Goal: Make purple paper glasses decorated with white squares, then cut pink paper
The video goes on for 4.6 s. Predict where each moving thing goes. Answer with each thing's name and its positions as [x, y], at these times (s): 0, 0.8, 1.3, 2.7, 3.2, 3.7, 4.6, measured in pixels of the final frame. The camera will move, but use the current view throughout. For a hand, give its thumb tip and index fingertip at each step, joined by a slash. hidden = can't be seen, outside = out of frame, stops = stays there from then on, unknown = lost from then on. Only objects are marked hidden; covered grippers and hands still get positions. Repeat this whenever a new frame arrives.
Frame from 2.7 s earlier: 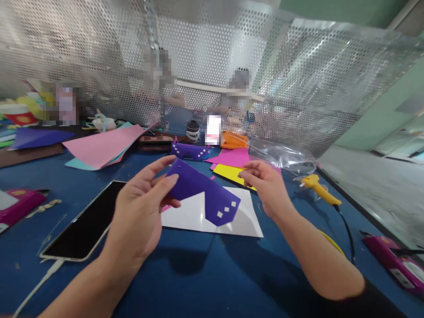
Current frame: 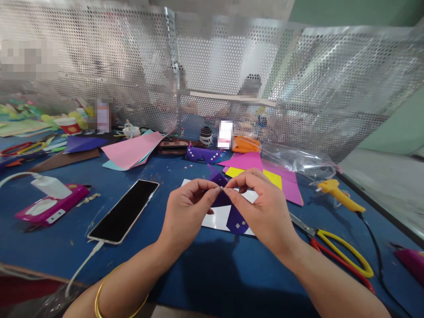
left hand: [221, 189]/[220, 192] [217, 190]/[214, 187] [218, 187]/[211, 179] [221, 188]/[219, 178] stops
right hand: [228, 188]/[228, 193] [231, 186]/[233, 190] [228, 189]/[229, 194] [229, 184]/[227, 187] [236, 184]/[234, 182] [235, 210]/[224, 187] [241, 207]/[227, 190]

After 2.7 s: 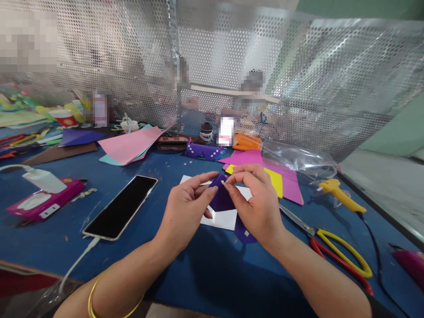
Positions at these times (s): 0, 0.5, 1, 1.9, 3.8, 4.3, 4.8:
purple paper glasses cutout: [229, 200] [231, 199] [232, 199] [233, 201] [240, 193] [241, 189] [243, 190]
yellow hot glue gun: [340, 194] [340, 194] [340, 194] [340, 194] [366, 171] [255, 241] [250, 238]
small white paper square: [223, 183] [223, 181] hidden hidden [216, 173] [219, 173] [219, 173]
left hand: [221, 186]/[219, 175] [221, 186]/[219, 175] [221, 187]/[220, 175] [221, 187]/[219, 174] [218, 182]/[212, 169] stops
right hand: [230, 181]/[228, 185] [238, 182]/[235, 179] [236, 208]/[226, 184] [243, 205]/[229, 188] [347, 172]/[372, 187] [247, 242]/[245, 228] [242, 236]/[242, 226]

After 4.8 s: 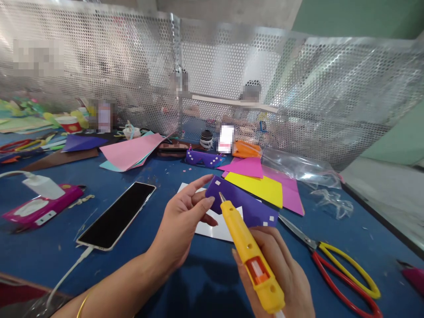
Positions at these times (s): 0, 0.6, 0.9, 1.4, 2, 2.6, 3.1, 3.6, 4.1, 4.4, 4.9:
right hand: [240, 251]/[240, 239] [241, 248]/[240, 242] [238, 248]/[242, 244] [239, 248]/[242, 246] [239, 248]/[242, 247] [239, 249]/[242, 245] [241, 249]/[243, 244] [241, 251]/[242, 246] [242, 249]/[244, 249] stops

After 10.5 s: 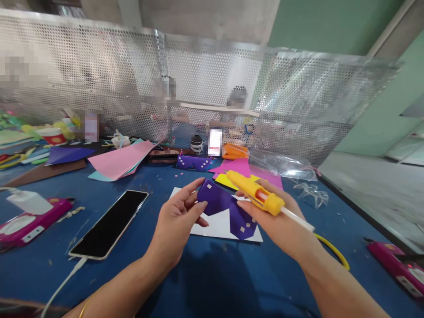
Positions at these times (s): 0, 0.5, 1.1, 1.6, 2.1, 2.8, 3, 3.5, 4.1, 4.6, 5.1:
purple paper glasses cutout: [229, 203] [233, 207] [225, 188] [227, 192] [227, 192] [227, 192] [227, 193] [227, 193] [228, 193] [221, 188] [211, 176]
yellow hot glue gun: [254, 192] [245, 188] [247, 228] [234, 237] [233, 238] [234, 237] [235, 238] [235, 238] [234, 239] [283, 222] [307, 186]
small white paper square: [209, 186] [214, 191] [198, 180] [205, 185] [204, 185] [205, 185] [205, 184] [205, 184] [205, 185] [198, 179] [185, 170]
left hand: [211, 199]/[204, 179] [212, 201]/[211, 196] [205, 193]/[203, 194] [210, 199]/[209, 202] [208, 199]/[208, 202] [209, 199]/[209, 202] [209, 199]/[209, 201] [208, 198]/[209, 201] [209, 199]/[210, 202] [203, 193]/[201, 194] [192, 184]/[185, 185]
right hand: [241, 199]/[243, 197] [236, 197]/[239, 197] [236, 225]/[246, 222] [231, 233]/[236, 234] [237, 234]/[238, 236] [236, 230]/[239, 235] [236, 230]/[240, 235] [239, 230]/[240, 237] [231, 232]/[237, 237] [255, 216]/[262, 215] [302, 194]/[305, 187]

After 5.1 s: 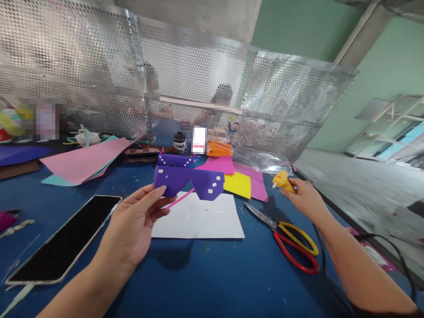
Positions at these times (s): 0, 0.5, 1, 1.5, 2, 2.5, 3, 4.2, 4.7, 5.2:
purple paper glasses cutout: [189, 177] [192, 178] [184, 173] [186, 176] [184, 174] [185, 177] [186, 176] [198, 200] [199, 197] [205, 197]
yellow hot glue gun: [284, 182] [289, 184] [286, 191] stops
small white paper square: [160, 171] [164, 173] [155, 170] [156, 171] [154, 172] [157, 172] [157, 172] [188, 186] [184, 184] [191, 185]
small white paper square: hidden hidden [207, 210] hidden hidden hidden hidden [193, 196] [199, 194] [203, 193]
left hand: [168, 187]/[160, 188] [172, 187]/[165, 188] [164, 185]/[155, 186] [164, 186]/[159, 187] [164, 186]/[158, 187] [166, 186]/[159, 188] [167, 186]/[160, 188] [188, 200]/[191, 199] [185, 197]/[182, 193] [187, 203]/[185, 204]
right hand: [280, 189]/[282, 183] [287, 186]/[289, 180] [216, 211]/[213, 213] [210, 208]/[209, 213] [197, 200]/[199, 196] [195, 200]/[196, 194] unknown

